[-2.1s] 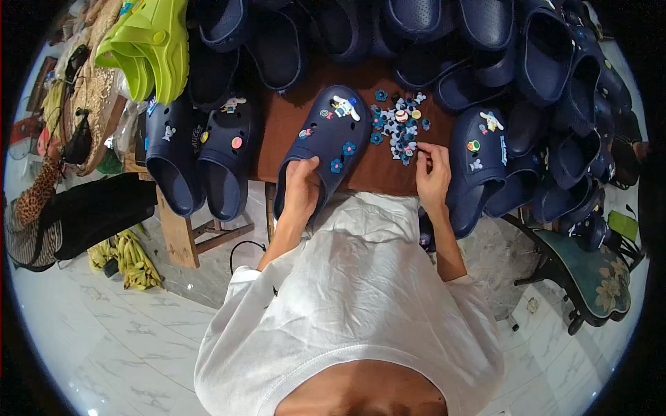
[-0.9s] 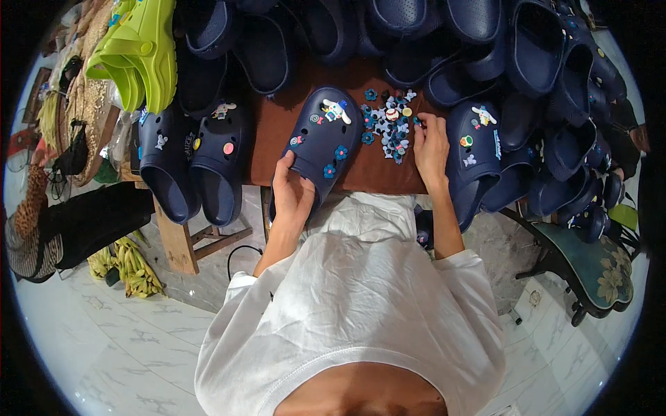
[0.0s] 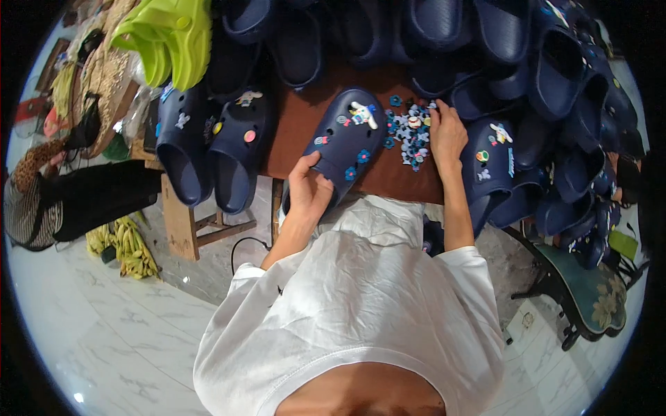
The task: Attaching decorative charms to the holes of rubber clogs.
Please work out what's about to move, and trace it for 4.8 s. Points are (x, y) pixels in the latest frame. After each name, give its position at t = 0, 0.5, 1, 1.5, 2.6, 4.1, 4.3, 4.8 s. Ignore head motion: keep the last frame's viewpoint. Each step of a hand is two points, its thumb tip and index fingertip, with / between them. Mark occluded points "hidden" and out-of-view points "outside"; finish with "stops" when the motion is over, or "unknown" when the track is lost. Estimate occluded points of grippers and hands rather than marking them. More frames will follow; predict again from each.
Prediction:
pale blue cartoon character charm: hidden (428, 111) (349, 133) (331, 131) (326, 125) stops
small round pale blue charm: hidden hidden hidden hidden hidden (375, 144) (366, 127) (365, 127)
left hand: (315, 153)/(328, 143) (315, 144)/(330, 136) (318, 142)/(331, 136) (321, 146)/(333, 137) (307, 137)/(325, 132) (355, 164)/(350, 150) (352, 162)/(354, 146) (342, 171)/(358, 163)
right hand: (435, 110)/(439, 102) (432, 113)/(435, 110) (355, 132)/(355, 126) (338, 126)/(335, 121) (340, 134)/(337, 126) (375, 146)/(378, 142) (368, 130)/(371, 126) (365, 127)/(374, 124)

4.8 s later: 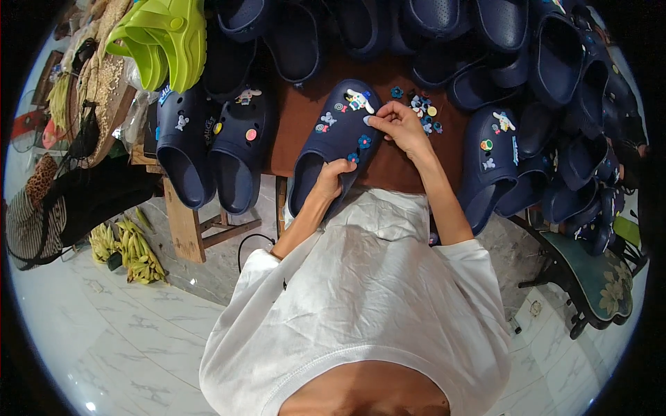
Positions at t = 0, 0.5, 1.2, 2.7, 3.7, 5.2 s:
navy clog with two blue flower charms: (335, 140) (336, 139) (341, 132) (558, 187) (586, 169) (556, 55)
navy clog with Alice and yellow charms: (501, 17) (501, 17) (501, 17) (542, 36) (492, 62) (334, 133)
pale blue cartoon character charm: (328, 119) (327, 120) (328, 117) (581, 154) (608, 128) hidden
small round pale blue charm: (367, 120) (366, 121) (371, 117) (598, 190) (622, 161) hidden
left hand: (346, 165)/(361, 156) (343, 168)/(356, 163) (343, 153)/(336, 154) (572, 137)/(603, 123) (440, 185)/(475, 189) (326, 219)/(333, 203)
right hand: (367, 120)/(375, 117) (366, 120)/(376, 118) (384, 155)/(391, 142) (509, 229)/(526, 213) (561, 209)/(565, 191) (373, 169)/(374, 153)

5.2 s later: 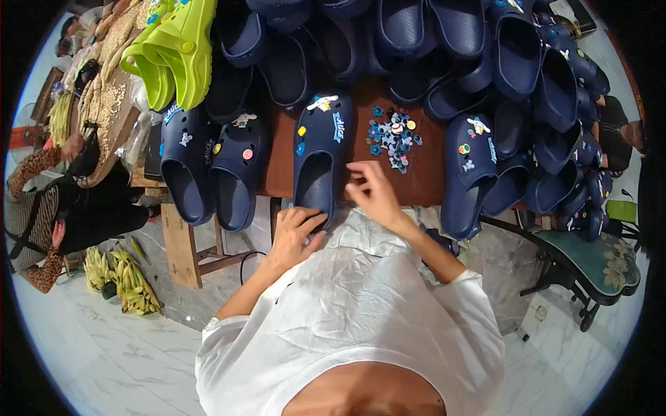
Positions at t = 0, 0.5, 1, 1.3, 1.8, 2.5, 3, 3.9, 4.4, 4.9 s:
navy clog with Alice and yellow charms: (322, 154) (320, 153) (327, 157) (322, 156) (333, 159) (335, 157) (335, 159) (335, 158) (332, 158) (324, 160)
pale blue cartoon character charm: hidden hidden hidden hidden (405, 144) (385, 129) (373, 128) (366, 129) (366, 130) (356, 129)
left hand: (317, 232)/(323, 216) (328, 171)/(326, 156) (320, 152)/(326, 142) (329, 152)/(335, 144) (327, 168)/(331, 160) (321, 163)/(330, 154) (316, 160)/(329, 154) (319, 163)/(331, 156) (315, 165)/(326, 157) (301, 164)/(315, 157)
right hand: (358, 181)/(358, 166) (400, 158)/(398, 148) (415, 150)/(415, 140) (412, 151)/(412, 142) (409, 147)/(412, 143) (390, 133)/(389, 128) (379, 130)/(378, 127) (372, 130)/(373, 124) (369, 132)/(375, 113) (405, 139)/(406, 134)

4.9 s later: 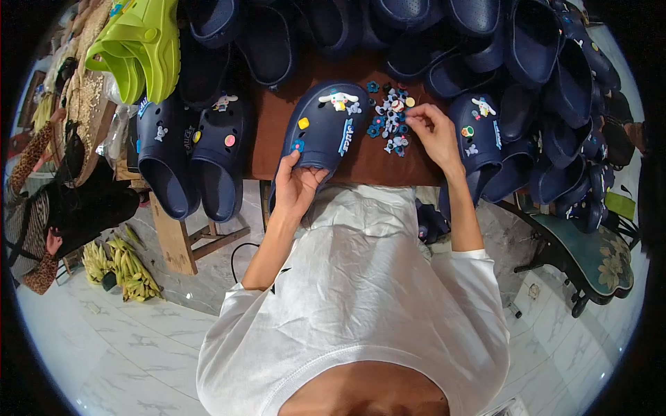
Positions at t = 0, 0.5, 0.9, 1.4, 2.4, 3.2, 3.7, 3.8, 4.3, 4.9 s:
pale blue cartoon character charm: (354, 108) (360, 111) (373, 123) hidden hidden (379, 130) (371, 121) (369, 119) (360, 110) (363, 114)
small round pale blue charm: hidden (397, 141) (386, 127) (335, 147) (333, 153) (326, 146) (318, 136) (316, 132) (305, 124) (307, 129)
left hand: (292, 150)/(308, 139) (299, 148)/(312, 140) (313, 155)/(319, 145) (327, 158)/(327, 144) (333, 157)/(329, 146) (325, 148)/(323, 145) (315, 139)/(317, 136) (312, 138)/(315, 135) (298, 133)/(311, 124) (305, 140)/(314, 129)
right hand: (408, 120)/(409, 114) (385, 139)/(394, 133) (386, 135)/(388, 126) (344, 152)/(342, 141) (344, 157)/(342, 150) (348, 169)/(339, 152) (369, 116)/(375, 98) (361, 111)/(366, 90) (351, 95)/(352, 80) (385, 103)/(382, 95)

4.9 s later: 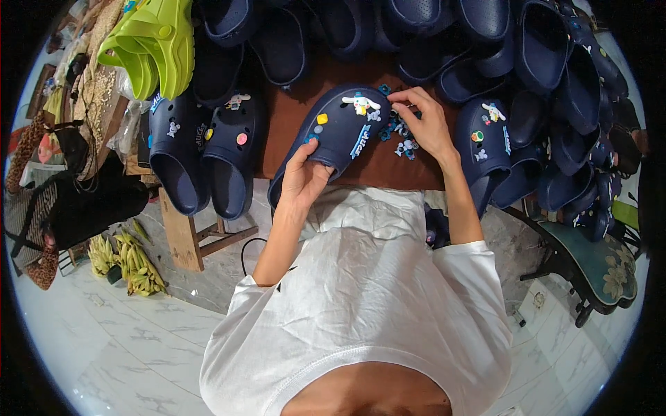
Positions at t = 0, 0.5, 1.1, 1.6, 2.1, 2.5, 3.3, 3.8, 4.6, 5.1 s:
navy clog with Alice and yellow charms: (333, 139) (341, 144) (348, 143) (363, 129) (419, 106) (475, 92) (536, 157) (547, 155) (550, 27) (538, 35)
navy clog with strap and flower charms: (483, 14) (483, 14) (483, 14) (483, 14) (483, 14) (483, 14) (550, 32) (518, 16) (356, 108) (349, 142)
pale blue cartoon character charm: (374, 115) hidden hidden (393, 105) (446, 81) (512, 68) (572, 139) (583, 138) hidden hidden
small round pale blue charm: (318, 129) (329, 133) (334, 134) (330, 124) (374, 101) (436, 76) (513, 123) (529, 119) hidden hidden
left hand: (316, 140)/(325, 129) (325, 145)/(334, 133) (329, 146)/(340, 135) (324, 137)/(344, 124) (369, 118)/(391, 105) (409, 146)/(436, 137) (534, 73)/(522, 89) (517, 65)/(508, 73) (284, 178)/(295, 162) (292, 199)/(299, 188)
right hand: (396, 106)/(393, 98) (381, 122)/(377, 99) (388, 125)/(378, 101) (407, 146)/(424, 124) (358, 193)/(386, 158) (410, 174)/(434, 148) (467, 198)/(493, 180) (482, 194)/(503, 176) (545, 64)/(525, 54) (548, 81)/(527, 68)

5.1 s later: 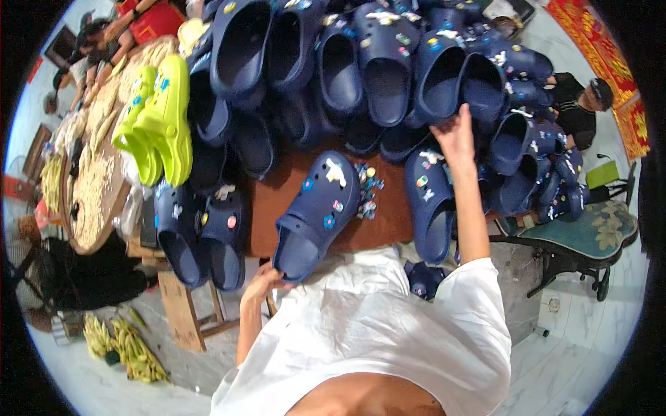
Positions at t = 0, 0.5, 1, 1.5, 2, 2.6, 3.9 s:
navy clog with strap and flower charms: (316, 215) (301, 218) (296, 217) (296, 214) (296, 214) (295, 213) (299, 218)
left hand: (279, 273)/(284, 264) (280, 277)/(284, 269) (279, 275)/(268, 267) (300, 225)/(298, 215) (288, 208)/(295, 198) (287, 212)/(294, 202) (298, 228)/(300, 217)
right hand: (462, 106)/(446, 105) (332, 227)/(332, 206) (317, 246)/(316, 218) (375, 202)/(378, 188) (380, 190)/(382, 183) (355, 200)/(354, 192) (298, 213)/(291, 208)

